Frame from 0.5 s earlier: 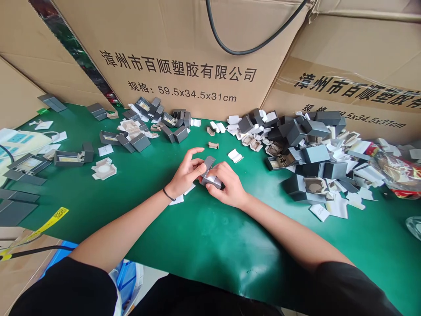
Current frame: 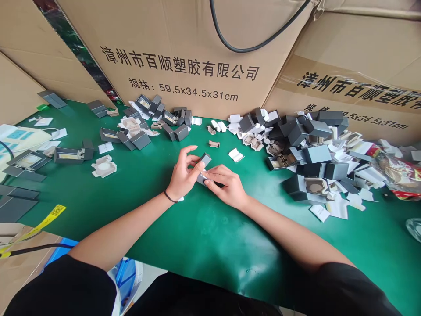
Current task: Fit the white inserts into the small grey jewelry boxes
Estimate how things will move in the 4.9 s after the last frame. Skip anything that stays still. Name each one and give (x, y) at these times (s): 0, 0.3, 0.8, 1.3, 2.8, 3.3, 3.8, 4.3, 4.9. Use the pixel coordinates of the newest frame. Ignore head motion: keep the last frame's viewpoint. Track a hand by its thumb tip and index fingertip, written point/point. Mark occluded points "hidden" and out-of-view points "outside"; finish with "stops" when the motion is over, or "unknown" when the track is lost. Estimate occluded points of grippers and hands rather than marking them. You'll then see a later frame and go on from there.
small grey jewelry box: (203, 170) (207, 173) (210, 174) (217, 166) (223, 176) (219, 169) (264, 143) hidden hidden
white box insert: (205, 176) (205, 179) (210, 181) (217, 173) hidden hidden hidden hidden hidden
left hand: (204, 163)/(197, 148) (205, 166)/(201, 150) (198, 173)/(208, 154) (214, 167)/(216, 159) (212, 185)/(225, 168) (213, 179)/(220, 157) (258, 158)/(263, 131) (337, 129)/(357, 116) (199, 142)/(183, 153)
right hand: (207, 182)/(199, 176) (210, 182)/(202, 182) (213, 171)/(205, 176) (221, 162)/(216, 164) (218, 179)/(214, 170) (219, 174)/(218, 165) (266, 151)/(259, 139) (350, 140)/(355, 129) (256, 161)/(261, 177)

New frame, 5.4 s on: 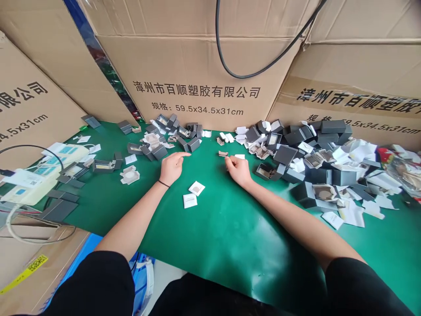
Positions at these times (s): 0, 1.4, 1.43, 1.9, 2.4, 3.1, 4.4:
small grey hinged jewelry box: (190, 145) (190, 145) (190, 145) (194, 145) (215, 154) (222, 165) (225, 170)
white creased paper liner: (240, 157) (240, 157) (240, 157) (240, 157) (240, 157) (237, 155) (223, 167)
left hand: (182, 159)/(188, 158) (183, 156)/(186, 146) (183, 155)/(186, 147) (198, 151)/(195, 148) (214, 159)/(209, 157) (221, 169)/(224, 169) (223, 170)/(216, 166)
right hand: (227, 158)/(232, 170) (232, 176)/(216, 170) (232, 176)/(216, 170) (236, 168)/(226, 159) (236, 166)/(227, 166) (239, 158)/(238, 161) (226, 174)/(226, 180)

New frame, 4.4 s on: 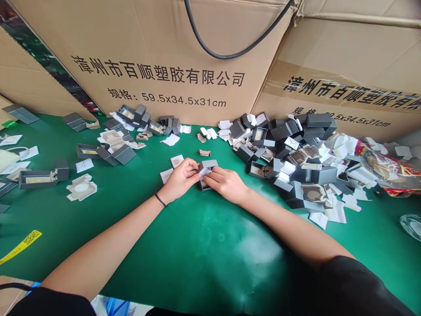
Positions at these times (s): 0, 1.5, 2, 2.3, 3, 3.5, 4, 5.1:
left hand: (204, 176)/(197, 170) (203, 176)/(196, 170) (203, 176)/(197, 170) (202, 176)/(196, 168) (204, 179)/(204, 163) stops
right hand: (208, 180)/(209, 185) (220, 178)/(207, 169) (218, 179)/(206, 168) (216, 179)/(205, 169) (212, 175)/(209, 176) (214, 175)/(209, 176) (214, 177)/(207, 174) (211, 183)/(212, 182)

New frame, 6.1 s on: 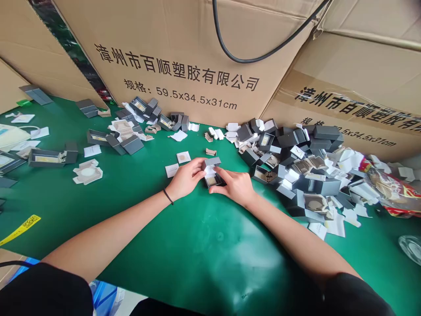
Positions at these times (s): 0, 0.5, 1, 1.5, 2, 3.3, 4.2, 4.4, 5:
small grey hinged jewelry box: (212, 174) (199, 154) (177, 147) (208, 169) (211, 171) (215, 178) stops
white creased paper liner: (210, 172) (196, 153) (176, 145) (207, 168) (210, 171) (214, 179) stops
white square card with round mark: (184, 157) (196, 160) (208, 163) (222, 166) (222, 169) (218, 172) (214, 173) stops
left hand: (207, 172)/(209, 161) (192, 156)/(188, 144) (174, 150)/(167, 139) (205, 170)/(202, 156) (208, 171)/(209, 159) (212, 173)/(212, 163) stops
right hand: (208, 192)/(213, 171) (216, 178)/(216, 159) (190, 162)/(189, 157) (226, 172)/(228, 159) (227, 173)/(229, 157) (226, 173)/(220, 173) (223, 175)/(220, 172) (224, 175)/(219, 172) (223, 173)/(217, 168)

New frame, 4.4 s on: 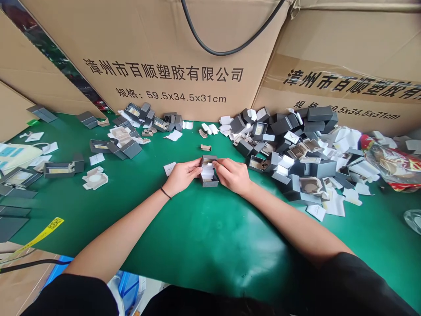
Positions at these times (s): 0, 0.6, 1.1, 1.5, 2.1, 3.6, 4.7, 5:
small grey hinged jewelry box: (209, 172) (209, 171) (209, 171) (209, 171) (199, 186) (194, 186) (200, 189) (200, 188)
white creased paper liner: (208, 174) (208, 173) (207, 172) (208, 174) (200, 186) (194, 186) (200, 189) (200, 188)
white square card with round mark: (209, 167) (208, 165) (206, 164) (206, 163) (202, 178) hidden hidden hidden
white and brown insert with folding flaps: (210, 129) (210, 129) (210, 129) (210, 129) (210, 129) (207, 158) stops
left hand: (204, 168)/(206, 157) (204, 169)/(206, 158) (203, 168)/(205, 160) (203, 169)/(203, 161) (205, 175)/(203, 174) (197, 175)/(198, 172) (203, 180)/(208, 165) (204, 180)/(209, 163)
right hand: (217, 168)/(213, 165) (216, 166)/(211, 162) (217, 171)/(207, 160) (218, 172)/(206, 162) (225, 172)/(207, 173) (211, 164)/(203, 159) stops

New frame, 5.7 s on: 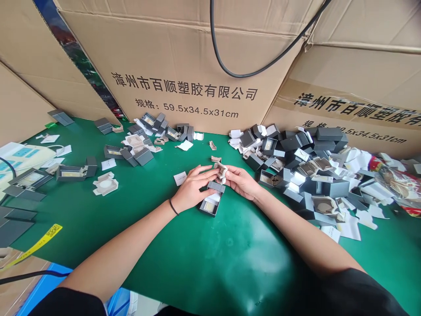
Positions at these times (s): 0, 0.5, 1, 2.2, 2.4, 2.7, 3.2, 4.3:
small grey hinged jewelry box: (212, 198) (212, 198) (211, 202) (202, 182) (200, 182) (200, 180) (204, 180) (208, 175)
white creased paper liner: (213, 199) (213, 198) hidden (201, 184) (199, 185) (199, 182) (206, 182) hidden
left hand: (216, 190)/(222, 175) (216, 190)/(221, 175) (214, 194)/(220, 186) (202, 175)/(204, 173) (199, 175)/(196, 172) (200, 174)/(202, 163) (209, 188)/(209, 162) (209, 184)/(202, 154)
right hand: (226, 172)/(218, 168) (223, 178)/(216, 168) (223, 177)/(215, 169) (227, 168)/(222, 165) (225, 171)/(222, 165) (223, 173)/(221, 165) (216, 184)/(214, 170) (215, 187)/(213, 183)

